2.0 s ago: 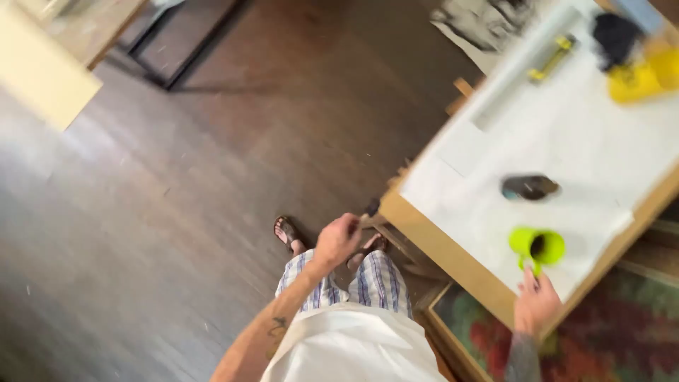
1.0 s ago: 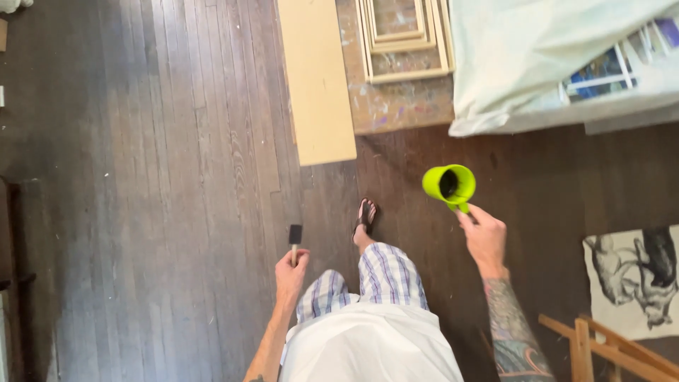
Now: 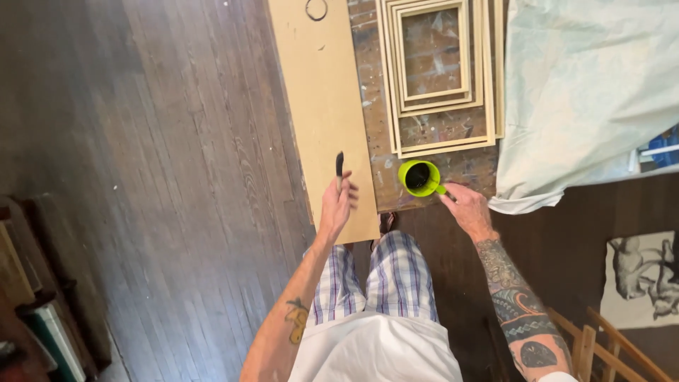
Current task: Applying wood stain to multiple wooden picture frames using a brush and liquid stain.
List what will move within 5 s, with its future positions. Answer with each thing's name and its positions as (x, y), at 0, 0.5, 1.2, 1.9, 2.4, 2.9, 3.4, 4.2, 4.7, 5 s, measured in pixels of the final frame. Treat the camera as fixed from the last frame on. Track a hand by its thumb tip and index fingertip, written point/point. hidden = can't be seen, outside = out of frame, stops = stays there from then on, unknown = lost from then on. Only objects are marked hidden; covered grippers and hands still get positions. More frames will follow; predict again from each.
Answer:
black foam brush with wooden handle: (339, 176) (364, 141) (382, 112) (374, 22) (372, 44) (358, 63) (259, 202) (271, 186) (303, 210) (329, 219)
large rectangular wooden picture frame: (439, 72) (439, 72) (430, 44) outside outside outside (297, 112) (321, 122) (322, 127) (322, 127)
nested stack of wooden picture frames: (433, 55) (433, 55) (428, 56) outside (434, 12) stops
left hand: (346, 182)/(351, 175) (372, 146)/(369, 140) (389, 115)/(385, 106) (382, 26)/(373, 13) (394, 52)/(384, 52) (378, 66)/(373, 63) (272, 194)/(265, 187) (277, 184)/(284, 181) (311, 199)/(336, 191) (331, 205)/(358, 199)
right hand: (439, 196)/(441, 186) (465, 171)/(474, 152) (483, 97)/(491, 77) (486, 15)/outside (482, 28)/(491, 17) (485, 39)/(490, 22) (363, 165)/(363, 145) (367, 179)/(375, 158) (324, 229)/(324, 217) (339, 218)/(339, 209)

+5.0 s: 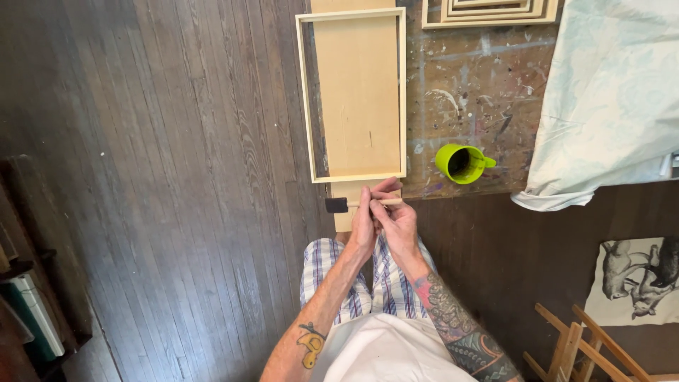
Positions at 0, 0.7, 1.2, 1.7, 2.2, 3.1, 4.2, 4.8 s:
black foam brush with wooden handle: (361, 204) (496, 173) (476, 156) (496, 151) (472, 148) (521, 162) (514, 168) (512, 169)
left hand: (368, 189)/(394, 184) (424, 222)/(402, 184) (458, 185)/(442, 142) (458, 185)/(449, 144) (458, 184)/(447, 145) (381, 190)/(384, 171) (382, 186)/(394, 174) (389, 184)/(391, 176)
right hand: (372, 204)/(371, 194) (500, 173)/(499, 171) (470, 155)/(471, 153) (506, 142)/(499, 148) (464, 143)/(473, 145) (540, 154)/(527, 161) (535, 160)/(520, 166) (532, 159)/(517, 167)

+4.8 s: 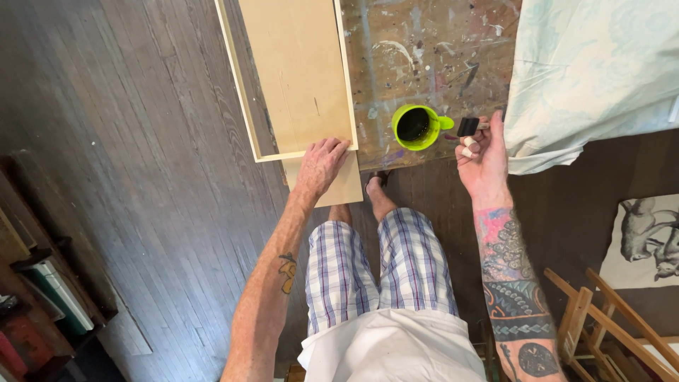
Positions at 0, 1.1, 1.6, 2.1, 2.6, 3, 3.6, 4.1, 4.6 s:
black foam brush with wooden handle: (476, 126) (479, 127) (482, 129) (497, 129) (494, 125) (365, 218) (293, 305) (304, 305) (280, 372)
large rectangular wooden picture frame: (290, 64) (290, 64) (284, 66) (251, 77) (174, 285) outside outside outside outside
left hand: (347, 154)/(349, 145) (331, 158)/(336, 152) (336, 161)/(341, 146) (309, 155)/(306, 127) (192, 315)/(180, 361) outside outside outside outside
right hand: (498, 113)/(482, 123) (500, 115)/(483, 121) (503, 117)/(486, 125) (521, 117)/(501, 125) (512, 110)/(500, 119) (375, 206)/(357, 211) (294, 295)/(285, 295) (302, 295)/(296, 290) (275, 375)/(275, 356)

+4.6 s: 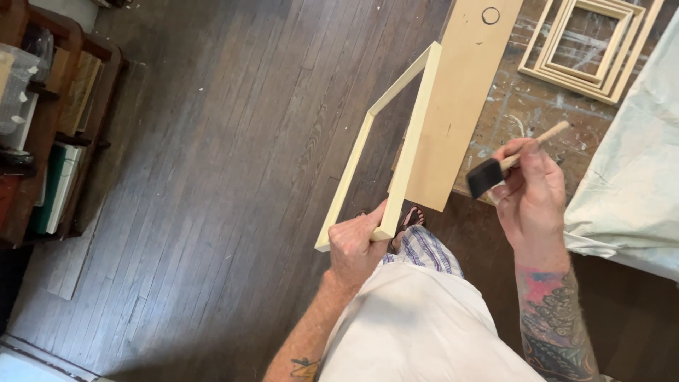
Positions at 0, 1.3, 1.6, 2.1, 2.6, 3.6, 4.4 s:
black foam brush with wooden handle: (513, 160) (513, 213) (509, 213) (518, 205) (502, 211) (530, 95) (569, 5)
large rectangular wooden picture frame: (383, 154) (412, 159) (413, 160) (414, 154) (414, 152) (426, 169) (429, 184)
left hand: (379, 216)/(386, 201) (441, 255)/(438, 222) (439, 251)/(437, 221) (435, 246)/(433, 218) (428, 238)/(430, 216) (428, 274)/(419, 249) (411, 294)/(401, 285)
right hand: (531, 145)/(509, 154) (527, 204)/(491, 216) (518, 204)/(487, 217) (528, 194)/(494, 206) (503, 203)/(475, 216) (529, 89)/(506, 100) outside

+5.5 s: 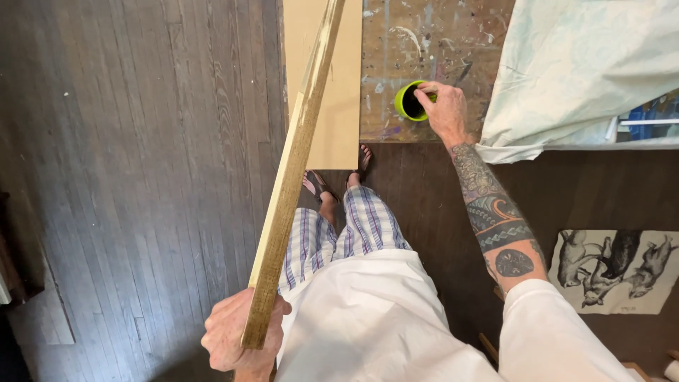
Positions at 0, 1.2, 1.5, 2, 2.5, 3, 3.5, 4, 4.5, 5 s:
black foam brush with wooden handle: (428, 97) (438, 98) (431, 97) (434, 100) (434, 100) (487, 78) (364, 110) (332, 254) (336, 242) (372, 95)
large rectangular wooden picture frame: (296, 159) (304, 153) (304, 149) (313, 148) (317, 147) (319, 136) (305, 150) (296, 153) (286, 152) (287, 169)
left hand: (276, 302)/(264, 315) (291, 283)/(279, 286) (292, 280)/(279, 282) (294, 275)/(281, 278) (301, 269)/(289, 284) (320, 239)/(310, 235) (304, 272)/(301, 261) (299, 270)/(294, 251) (290, 267)/(286, 255) (299, 296)/(283, 281)
right hand: (417, 90)/(418, 90) (444, 91)/(438, 95) (426, 96)/(425, 96) (433, 94)/(427, 98) (432, 92)/(426, 96) (509, 66)/(485, 71) (360, 97)/(347, 113) (324, 260)/(314, 256) (324, 243)/(315, 247) (366, 89)/(354, 90)

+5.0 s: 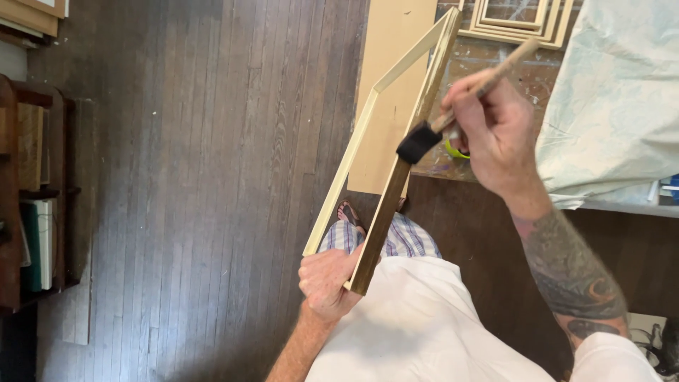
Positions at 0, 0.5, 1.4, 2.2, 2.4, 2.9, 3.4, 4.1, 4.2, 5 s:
black foam brush with wooden handle: (464, 104) (498, 24) (507, 21) outside outside (425, 246) (457, 105) outside outside (435, 112)
large rectangular wooden picture frame: (382, 157) (386, 165) (387, 170) (379, 174) (378, 176) (373, 156) (372, 164) (359, 171) (357, 133) (368, 117)
left hand: (373, 265)/(365, 246) (373, 286)/(366, 273) (366, 285)/(369, 281) (338, 298)/(344, 319) (347, 288)/(357, 304) (378, 268)/(370, 244) (379, 288)/(369, 256) (359, 266)/(358, 260) (351, 202)/(344, 193) (347, 109)/(344, 68)
right hand: (462, 97)/(447, 101) outside/(493, 8) outside/(501, 1) outside/(495, 13) outside/(510, 7) (425, 249)/(408, 246) (453, 91)/(441, 99) outside outside (370, 145)/(417, 124)

